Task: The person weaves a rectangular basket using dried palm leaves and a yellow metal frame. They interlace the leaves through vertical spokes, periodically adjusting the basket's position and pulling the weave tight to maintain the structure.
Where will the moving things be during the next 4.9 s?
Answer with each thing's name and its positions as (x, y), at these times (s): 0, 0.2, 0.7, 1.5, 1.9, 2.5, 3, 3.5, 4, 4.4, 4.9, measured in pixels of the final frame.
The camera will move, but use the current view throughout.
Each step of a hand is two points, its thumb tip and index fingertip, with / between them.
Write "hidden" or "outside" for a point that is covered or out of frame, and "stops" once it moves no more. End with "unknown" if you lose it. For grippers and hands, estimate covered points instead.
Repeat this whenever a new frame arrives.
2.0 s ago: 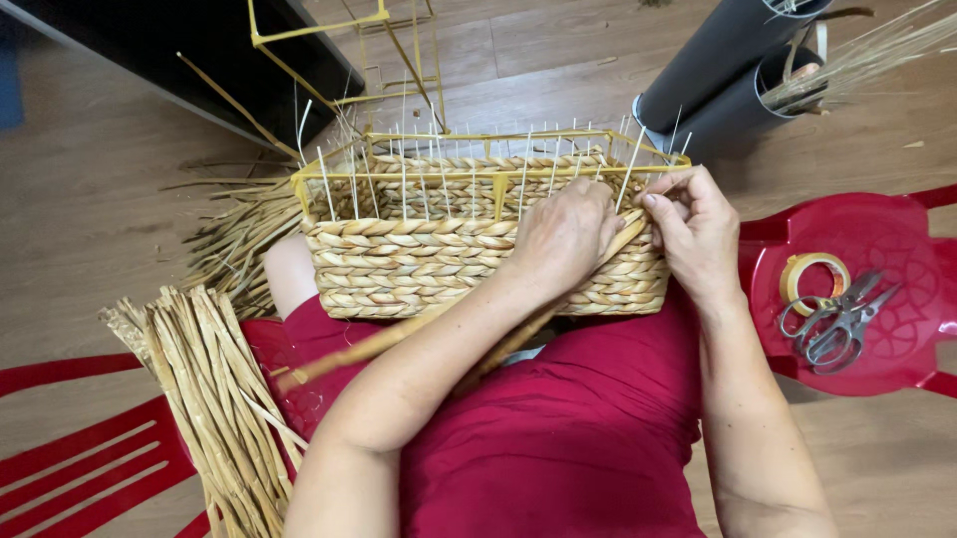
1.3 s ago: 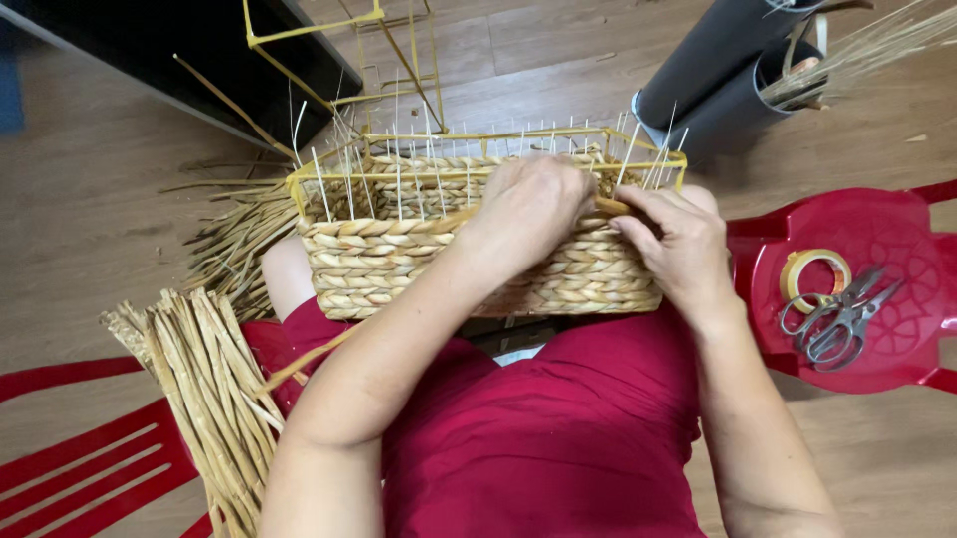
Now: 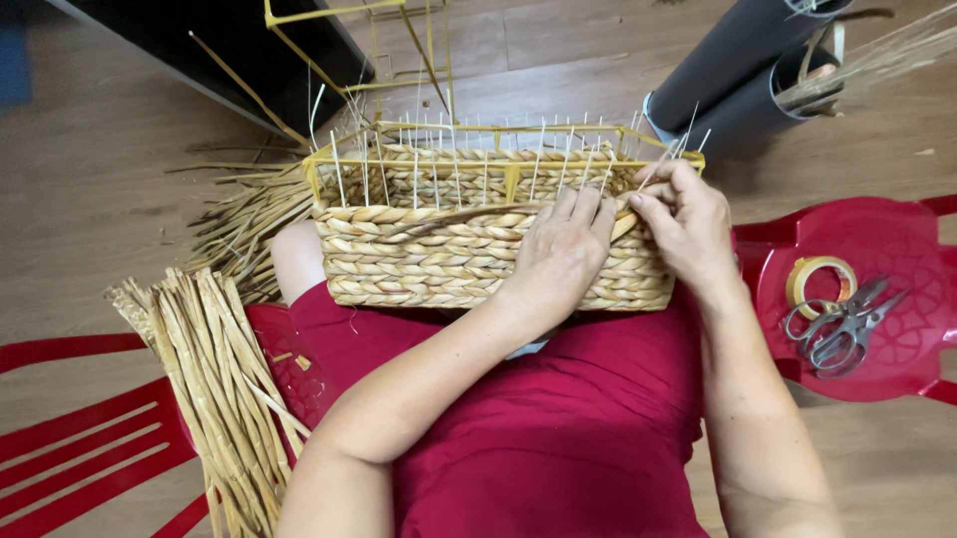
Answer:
rectangular woven basket with yellow frame: (496, 223) (497, 221) (496, 224) (504, 223) (509, 220) (508, 220) (512, 221) (510, 218) (521, 222) (516, 220) (517, 214)
long dried leaf strand: (621, 224) (419, 289) (511, 87) (420, 269) (393, 273) (350, 202) (385, 207) (428, 306) (427, 308) (423, 316) (346, 203)
short dried leaf strand: (486, 212) (471, 214) (482, 172) (546, 297) (592, 234) (583, 182) (654, 98) (510, 230) (534, 210) (480, 205) (565, 199)
left hand: (602, 238)/(608, 205) (573, 217)/(582, 205) (597, 210)/(588, 204) (564, 218)/(556, 191) (581, 248)/(564, 214) (549, 143)/(569, 170) (594, 189)/(586, 185) (667, 405)/(679, 383) outside/(722, 531) (568, 226)/(573, 206) (545, 193)/(541, 184)
right hand: (641, 192)/(647, 184) (636, 205)/(637, 185) (615, 192)/(623, 186) (612, 206)/(609, 193) (615, 192)/(622, 183) (596, 194)/(600, 188) (617, 191)/(614, 185) (593, 202)/(577, 190) (602, 205)/(591, 189) (599, 188)/(604, 185) (577, 210)/(581, 186)

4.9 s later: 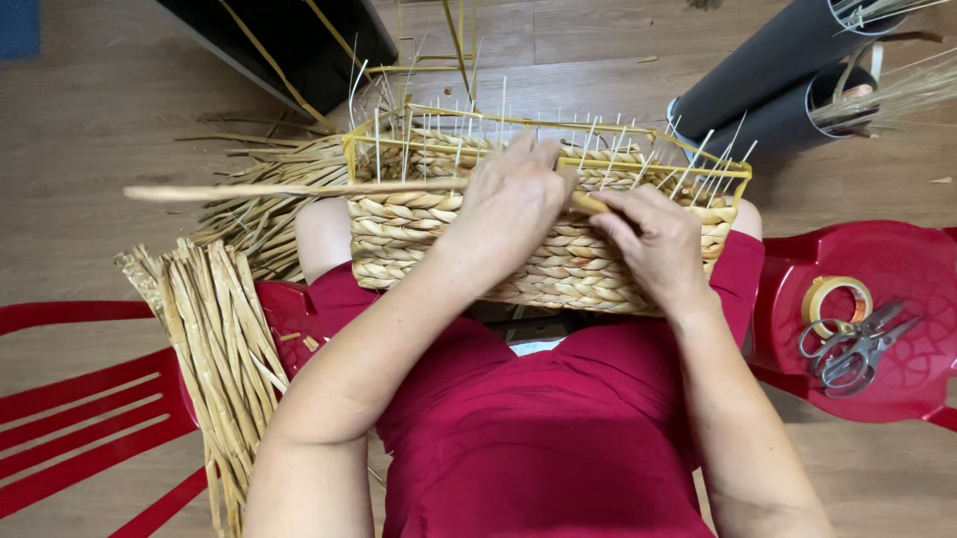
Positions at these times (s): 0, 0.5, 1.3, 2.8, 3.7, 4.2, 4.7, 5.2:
long dried leaf strand: (366, 187) (582, 81) (398, 222) (533, 244) (544, 201) (544, 208) (530, 87) (653, 74)
short dried leaf strand: (589, 203) hidden hidden (480, 193) (405, 239) (405, 235) (475, 245) (539, 255)
left hand: (571, 195)/(567, 186) (595, 189)/(589, 189) (559, 228)/(568, 205) (518, 206)/(505, 192) (536, 202)/(532, 202) (541, 196)/(538, 194) (538, 219)/(539, 209) (542, 181)/(544, 172)
right hand: (598, 215)/(604, 192) (618, 196)/(616, 181) (613, 186)/(615, 180) (585, 195)/(589, 184) (567, 199)/(570, 191) (569, 203)/(568, 194) (581, 192)/(588, 174) (567, 220)/(556, 199)

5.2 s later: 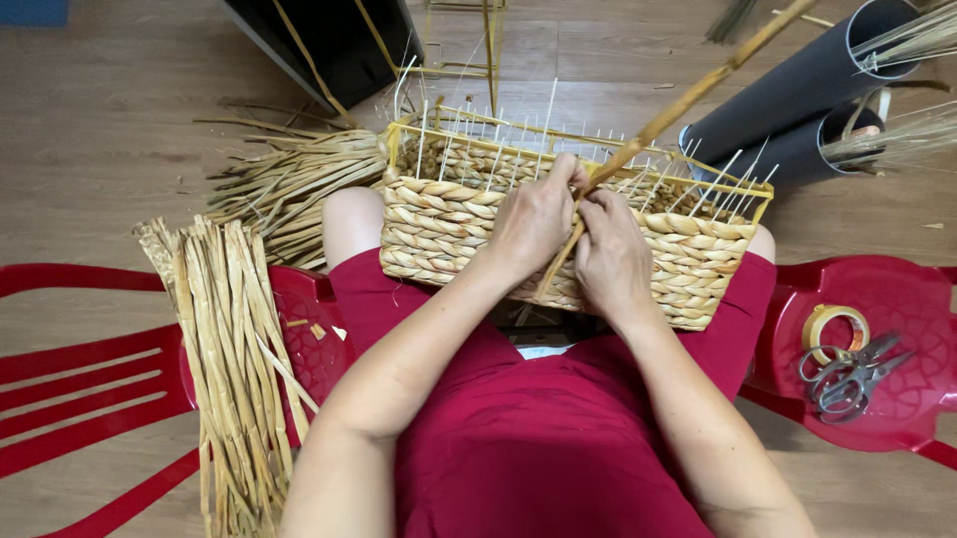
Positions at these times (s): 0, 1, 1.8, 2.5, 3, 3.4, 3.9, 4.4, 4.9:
rectangular woven basket with yellow frame: (568, 220) (566, 218) (580, 216) (603, 221) (600, 207) (614, 209) (603, 212) (596, 209) (604, 214)
long dried leaf strand: (703, 87) (683, 165) (404, 183) (442, 234) (442, 234) (427, 231) (434, 284) (443, 281) (487, 272)
short dried leaf strand: (559, 257) (557, 254) (557, 254) (557, 254) (605, 240) (596, 215) (579, 201) (567, 223) (534, 224)
left hand: (568, 186)/(571, 177) (553, 189)/(545, 187) (394, 186)/(391, 168) (458, 267)/(425, 239) (614, 292)/(596, 195) (571, 221)/(562, 210) (569, 209)/(578, 193) (571, 233)/(559, 199) (488, 231)/(486, 219)
right hand: (588, 226)/(580, 205) (711, 260)/(709, 246) (765, 241)/(785, 219) (778, 231)/(798, 201) (771, 213)/(789, 184) (653, 228)/(650, 199) (599, 204)/(600, 192) (591, 205)/(584, 193) (598, 205)/(600, 197)

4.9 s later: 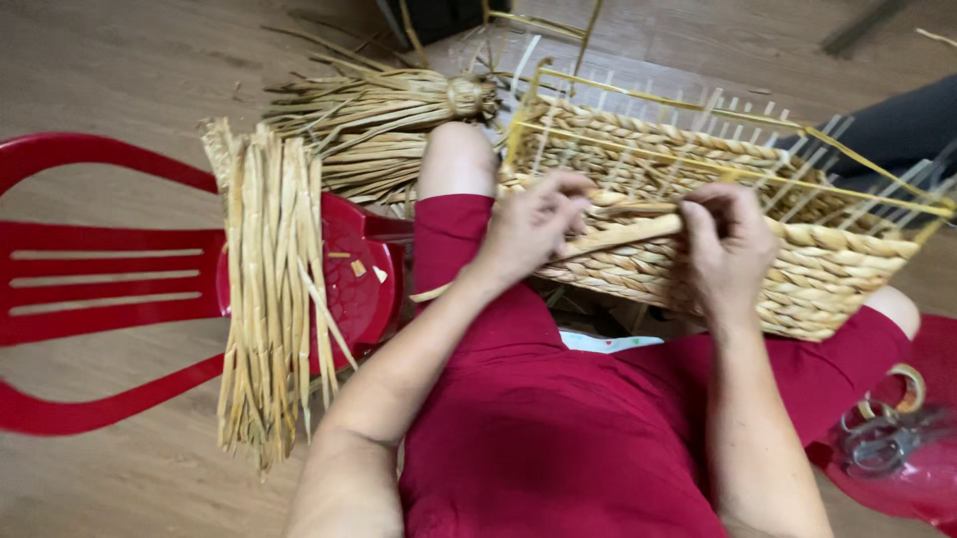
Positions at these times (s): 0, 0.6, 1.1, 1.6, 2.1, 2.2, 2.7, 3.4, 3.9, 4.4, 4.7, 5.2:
rectangular woven basket with yellow frame: (703, 212) (692, 211) (701, 199) (709, 199) (711, 195) (712, 194) (714, 196) (709, 196) (707, 198) (716, 201) stops
long dried leaf strand: (576, 245) (558, 243) (583, 236) (473, 278) (474, 271) (473, 271) (682, 211) (499, 98) (759, 72) (538, 135) (571, 128) (530, 160)
long dried leaf strand with tapered tip: hidden (301, 234) (521, 245) (502, 227) (472, 207) (476, 196) (466, 198) (449, 219) (459, 242) (461, 255) (466, 273) (579, 251)
left hand: (571, 203)/(573, 190) (318, 216)/(304, 217) (493, 243)/(501, 222) (655, 230)/(660, 212) (677, 200)/(678, 183) (678, 203)/(680, 179) (670, 216)/(678, 190) (653, 174)/(645, 152) (667, 187)/(671, 177) (613, 193)/(596, 180) (633, 193)/(626, 193) (594, 188)/(574, 180)
right hand: (696, 201)/(701, 194) (748, 221)/(746, 218) (688, 268)/(690, 231) (715, 226)/(717, 207) (706, 213)/(713, 213) (704, 217)/(711, 217) (702, 185)/(710, 181) (661, 188)/(671, 171) (692, 180)/(693, 168) (670, 187)/(671, 176) (670, 188)/(669, 178) (669, 193)/(679, 173)

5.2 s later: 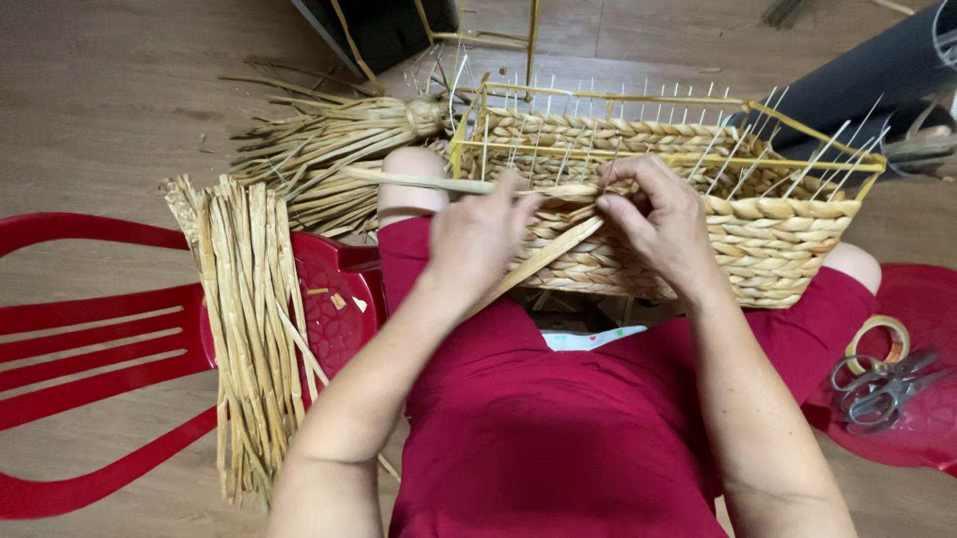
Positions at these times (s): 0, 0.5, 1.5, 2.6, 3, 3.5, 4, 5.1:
long dried leaf strand: (464, 185) (463, 202) (426, 273) (418, 254) (537, 179) (618, 78) (431, 203) (395, 171)
long dried leaf strand with tapered tip: (531, 265) (586, 223) (423, 189) (357, 222) (281, 143) (272, 124) (368, 299) (397, 148)
left hand: (537, 201)/(517, 195) (568, 232)/(577, 182) (575, 197)/(576, 186) (529, 222)/(530, 206) (526, 202)/(512, 185) (554, 193)/(544, 192) (485, 207)/(467, 197) (522, 206)/(506, 200)
right hand: (608, 197)/(613, 178) (616, 176)/(620, 171) (605, 181)/(607, 166) (599, 180)/(597, 174) (555, 186)/(557, 173) (584, 184)/(583, 172) (555, 193)/(554, 185) (541, 184)/(546, 175)

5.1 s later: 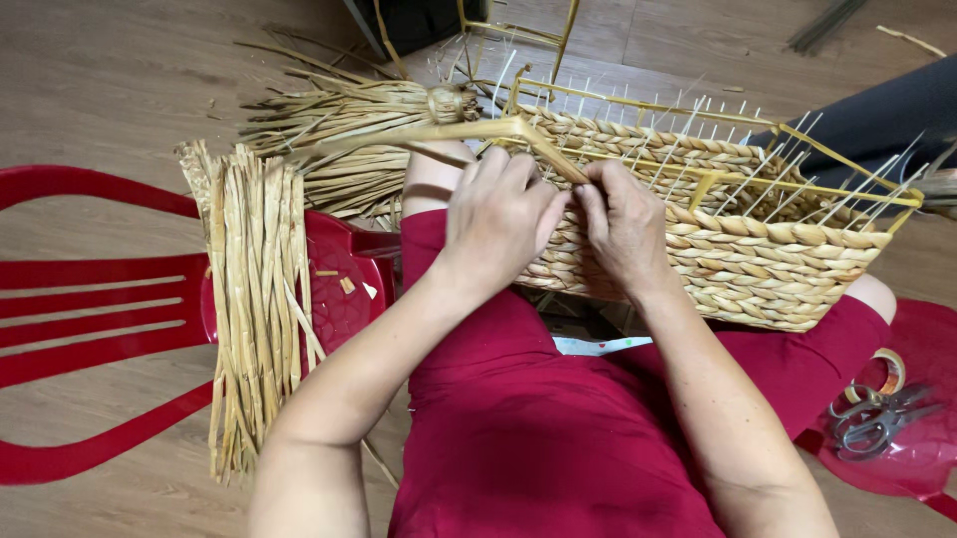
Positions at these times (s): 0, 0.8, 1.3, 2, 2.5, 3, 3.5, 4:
long dried leaf strand: (441, 155) (539, 188) (536, 194) (545, 182) (555, 90) (567, 104) (513, 199) hidden
long dried leaf strand with tapered tip: (441, 131) (401, 228) (346, 267) (383, 207) (416, 189) (405, 240) (494, 234) (510, 201)
left hand: (567, 204)/(551, 196) (528, 202)/(519, 177) (514, 203)/(516, 182) (520, 176)/(525, 167) (540, 171)/(544, 140) (546, 182)/(542, 177) (498, 202)/(477, 197) (494, 219)/(502, 192)
right hand: (583, 184)/(590, 175) (576, 180)/(581, 171) (556, 206)/(557, 176) (556, 192)/(559, 179) (572, 180)/(577, 163) (581, 175)/(579, 164) (554, 183)/(557, 174) (546, 197)/(549, 173)

